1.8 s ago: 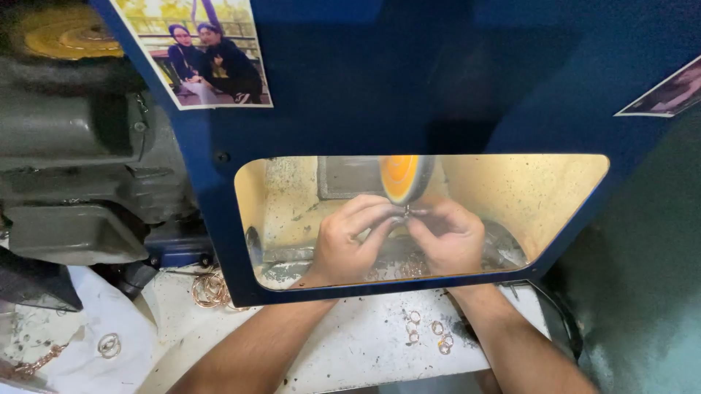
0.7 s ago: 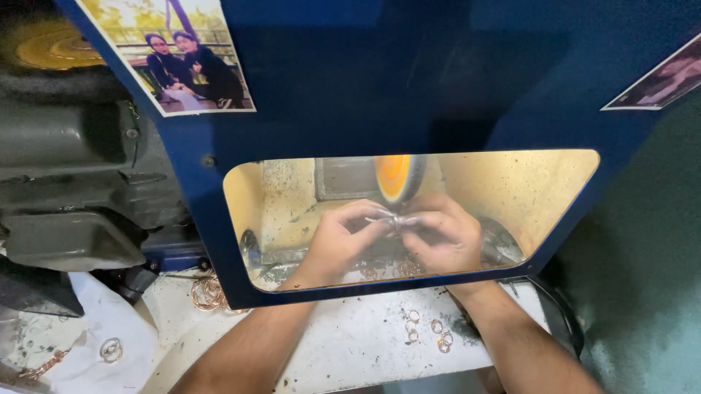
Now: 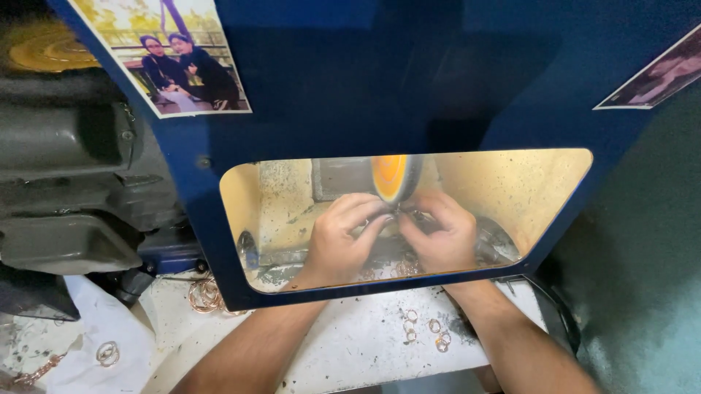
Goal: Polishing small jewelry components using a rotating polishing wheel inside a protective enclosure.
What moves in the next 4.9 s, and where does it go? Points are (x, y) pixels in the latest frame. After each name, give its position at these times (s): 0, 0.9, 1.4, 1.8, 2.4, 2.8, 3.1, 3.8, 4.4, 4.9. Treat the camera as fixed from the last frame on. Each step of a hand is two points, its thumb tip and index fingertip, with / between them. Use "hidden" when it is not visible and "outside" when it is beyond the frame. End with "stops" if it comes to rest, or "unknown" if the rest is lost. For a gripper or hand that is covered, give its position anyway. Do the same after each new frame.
small rose-gold ring: (395, 210) (404, 212) (395, 210) (401, 209) (403, 222) (393, 213) (388, 206) hidden hidden hidden
left hand: (389, 214)/(393, 208) (396, 219)/(400, 212) (389, 214)/(392, 207) (394, 215)/(397, 208) (399, 230)/(393, 221) (386, 216)/(384, 212) (383, 206)/(383, 205) (374, 203)/(377, 211) (376, 207)/(377, 215) (379, 207)/(378, 216)
right hand: (392, 209)/(402, 205) (403, 217)/(411, 212) (395, 214)/(406, 210) (402, 214)/(409, 212) (405, 229)/(410, 222) (393, 225)/(397, 213) (386, 205)/(379, 207) (417, 253)/(417, 250) (449, 315)/(444, 304) (436, 323)/(430, 316)

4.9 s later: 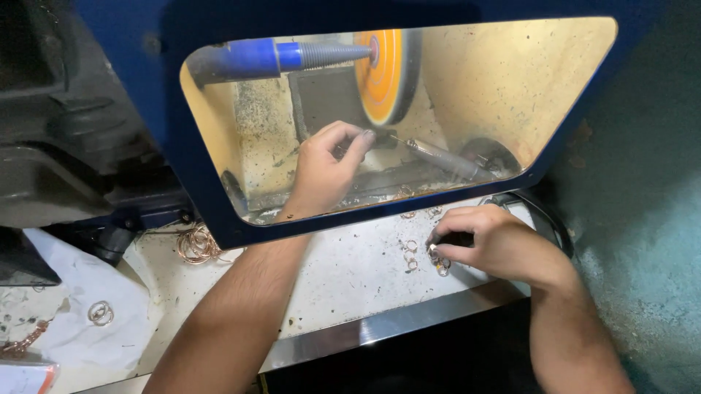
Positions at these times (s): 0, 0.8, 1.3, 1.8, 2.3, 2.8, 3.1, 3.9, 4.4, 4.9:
small rose-gold ring: (434, 250) (377, 147) (379, 139) (381, 134) (384, 132) (390, 131) (388, 131) (388, 144) (392, 127) (390, 130)
left hand: (373, 133)/(372, 144) (375, 145)/(376, 135) (373, 142)/(372, 134) (379, 138)/(380, 130) (379, 135)/(382, 125) (383, 136)/(392, 124) (382, 136)/(390, 125) (385, 148)/(389, 147) (384, 134)/(391, 128) (384, 137)/(387, 129)
right hand: (438, 249)/(431, 244) (366, 159)/(376, 145) (376, 155)/(381, 136) (378, 140)/(389, 133) (380, 136)/(394, 127) (385, 140)/(397, 129) (386, 134)/(397, 124) (388, 152)/(394, 140) (384, 129)/(397, 127) (383, 131)/(395, 126)

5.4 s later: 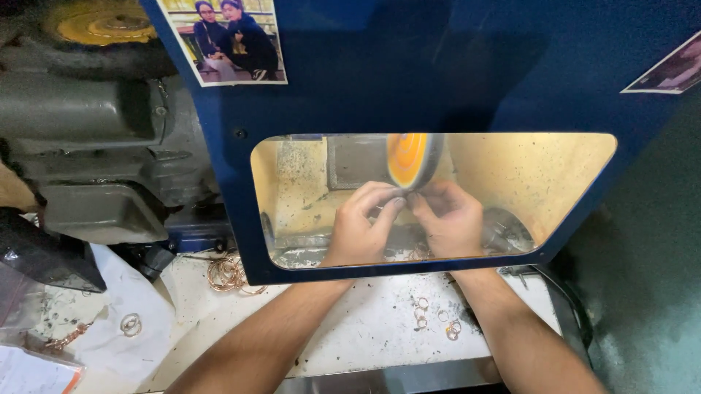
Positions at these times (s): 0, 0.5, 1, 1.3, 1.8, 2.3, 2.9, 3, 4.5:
small rose-gold ring: (406, 195) (407, 195) (408, 195) (418, 198) (405, 206) (396, 192) (413, 206) (421, 218) hidden
left hand: (401, 199)/(407, 193) (402, 202)/(409, 197) (403, 201)/(411, 195) (408, 207)/(416, 203) (401, 208)/(399, 198) (395, 190)/(395, 189) (393, 203)/(392, 195) (394, 203)/(392, 195) (411, 224)/(413, 209)
right hand: (406, 197)/(415, 191) (405, 198)/(416, 191) (409, 198)/(417, 191) (420, 203)/(427, 196) (405, 214)/(408, 202) (395, 193)/(390, 193) (412, 214)/(415, 203) (425, 227)/(426, 214) (417, 234)/(417, 216)

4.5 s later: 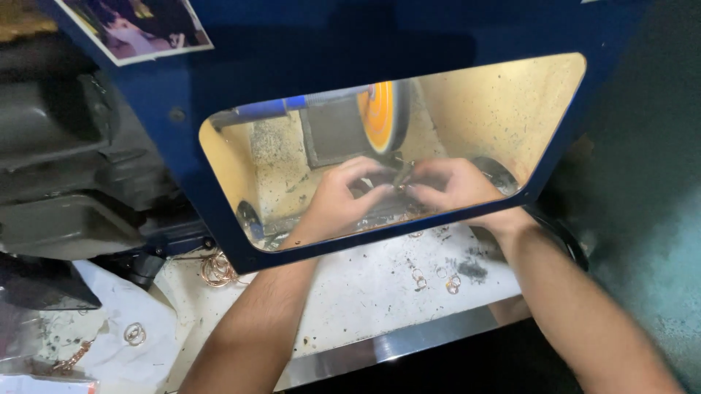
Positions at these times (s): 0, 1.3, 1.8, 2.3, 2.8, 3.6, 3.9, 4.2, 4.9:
small rose-gold ring: (401, 188) (397, 161) (395, 156) (387, 164) (389, 158) (388, 159) (392, 160) (386, 158) (388, 175)
left hand: (396, 186)/(395, 172) (393, 171)/(395, 162) (390, 166)/(393, 153) (382, 166)/(389, 165) (386, 162)/(389, 153) (379, 160)/(383, 153) (387, 164)/(390, 156) (383, 160)/(385, 155) (386, 172)/(388, 163)
right hand: (403, 196)/(402, 178) (398, 167)/(408, 160) (393, 167)/(406, 158) (384, 171)/(394, 165) (391, 159)/(397, 152) (390, 161)/(397, 153) (392, 161)/(401, 155) (391, 158)/(397, 152) (392, 178)/(391, 173)

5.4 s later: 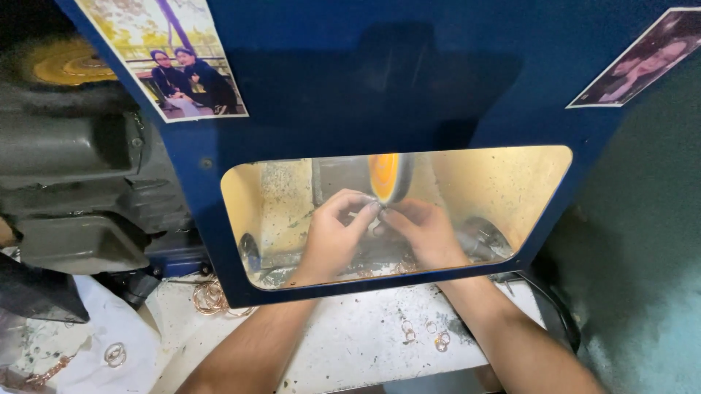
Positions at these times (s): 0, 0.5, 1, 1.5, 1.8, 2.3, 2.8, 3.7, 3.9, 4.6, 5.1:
small rose-gold ring: (382, 208) (399, 236) hidden hidden hidden hidden hidden hidden hidden hidden hidden
small rose-gold ring: hidden hidden hidden (428, 319) (428, 283) (386, 213) (389, 215) (388, 209) (388, 209) (387, 216) (389, 209)
left hand: (377, 204)/(377, 201) (373, 210)/(373, 207) (378, 213)/(377, 213) (377, 212)/(377, 214) (376, 216)/(379, 217) (382, 220)/(381, 214) (383, 215)/(382, 211) (382, 213)/(388, 204) (383, 211)/(388, 203) (384, 221)/(390, 221) (384, 215)/(387, 207)
right hand: (374, 213)/(374, 212) (401, 237)/(403, 226) (447, 263)/(444, 263) (434, 326)/(428, 320) (427, 282)/(435, 280) (385, 218)/(389, 205) (384, 222)/(392, 209) (384, 214)/(396, 207) (386, 213)/(398, 206) (388, 224)/(396, 220) (389, 209)/(395, 204)

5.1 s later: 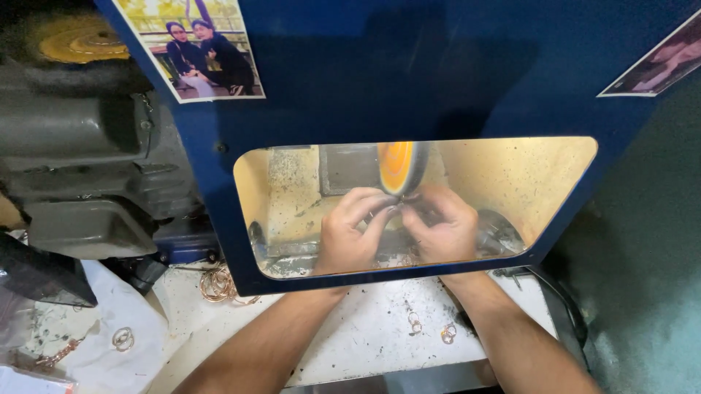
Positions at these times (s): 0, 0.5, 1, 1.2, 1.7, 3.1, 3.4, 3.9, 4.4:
small rose-gold ring: (400, 201) (401, 200) (403, 201) (408, 216) hidden hidden hidden hidden hidden
small rose-gold ring: hidden hidden hidden hidden hidden (399, 212) (398, 218) (403, 199) (408, 201)
right hand: (399, 202)/(406, 197) (401, 203)/(411, 192) (405, 203)/(414, 197) (410, 219)/(417, 212) (436, 262)/(442, 252) (401, 220)/(406, 206) (400, 226)/(406, 210) (403, 201)/(413, 194) (408, 203)/(416, 199)

